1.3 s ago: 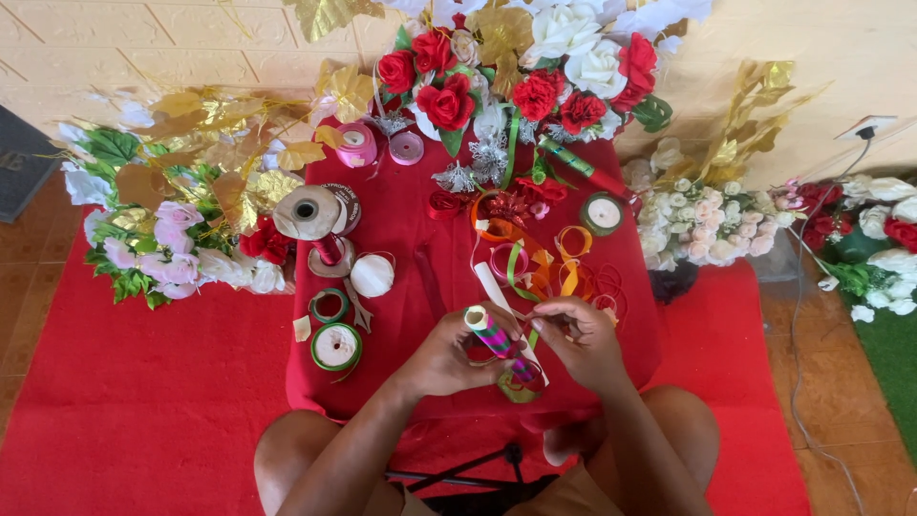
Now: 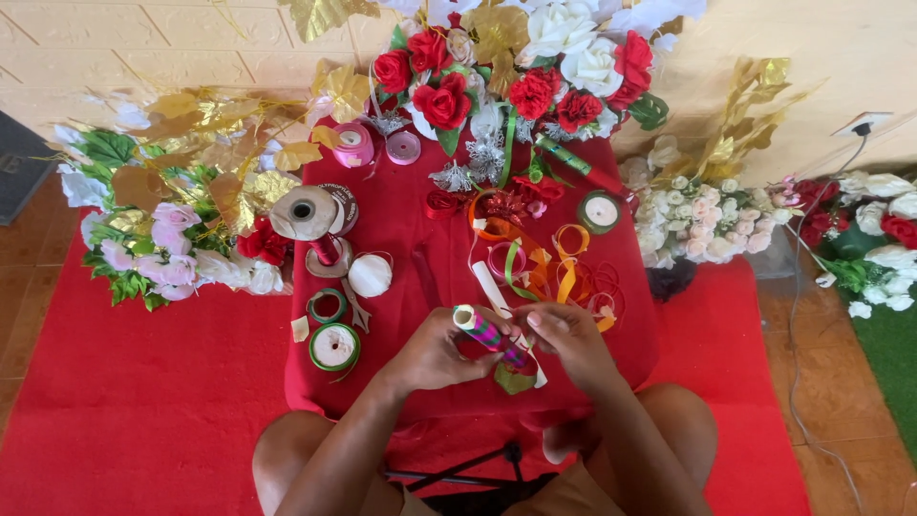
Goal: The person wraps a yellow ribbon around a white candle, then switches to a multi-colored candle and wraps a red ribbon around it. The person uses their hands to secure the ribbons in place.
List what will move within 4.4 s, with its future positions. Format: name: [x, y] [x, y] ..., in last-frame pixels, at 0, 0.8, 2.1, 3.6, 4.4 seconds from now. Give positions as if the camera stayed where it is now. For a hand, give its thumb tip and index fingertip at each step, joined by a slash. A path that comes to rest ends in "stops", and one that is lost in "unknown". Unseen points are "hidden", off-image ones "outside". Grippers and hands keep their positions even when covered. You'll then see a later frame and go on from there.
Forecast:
shiny pink and green candle-like tube: [491, 335] [494, 335] [487, 321] [492, 328] [482, 306]
left hand: [501, 361]/[513, 335] [503, 357]/[515, 328] [499, 344]/[509, 307] [492, 334]/[508, 305] [491, 320]/[493, 276]
right hand: [531, 318]/[518, 315] [525, 327]/[527, 320] [519, 326]/[518, 310] [508, 339]/[514, 323] [507, 326]/[511, 322]

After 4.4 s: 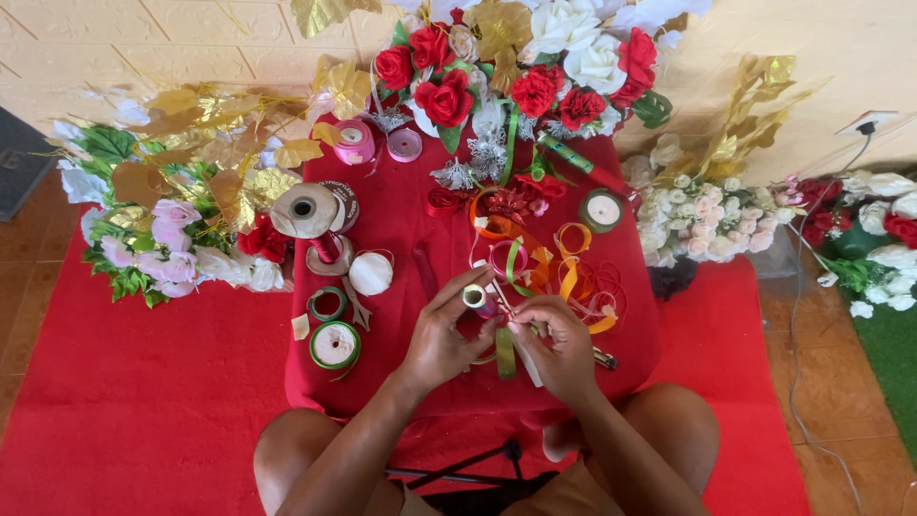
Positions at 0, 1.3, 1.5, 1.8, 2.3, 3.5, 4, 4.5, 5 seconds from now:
shiny pink and green candle-like tube: [484, 304] [490, 319] [489, 321] [485, 317] [486, 312] [491, 330] [490, 332] [480, 328] [477, 327]
thin pale gold ring: hidden hidden hidden [489, 345] [488, 343] [481, 345] [474, 342] stops
left hand: [493, 319]/[495, 274] [502, 337]/[518, 305] [503, 337]/[514, 308] [505, 332]/[510, 302] [503, 327]/[508, 303] [496, 344]/[507, 304] [480, 341]/[472, 290] [469, 337]/[469, 312] [456, 325]/[463, 320]
right hand: [509, 324]/[513, 321] [517, 328]/[520, 323] [517, 327]/[520, 322] [513, 332]/[511, 331] [508, 340]/[509, 340] [511, 365]/[515, 309] [498, 358]/[499, 317] [479, 349]/[488, 316] [489, 335]/[482, 320]

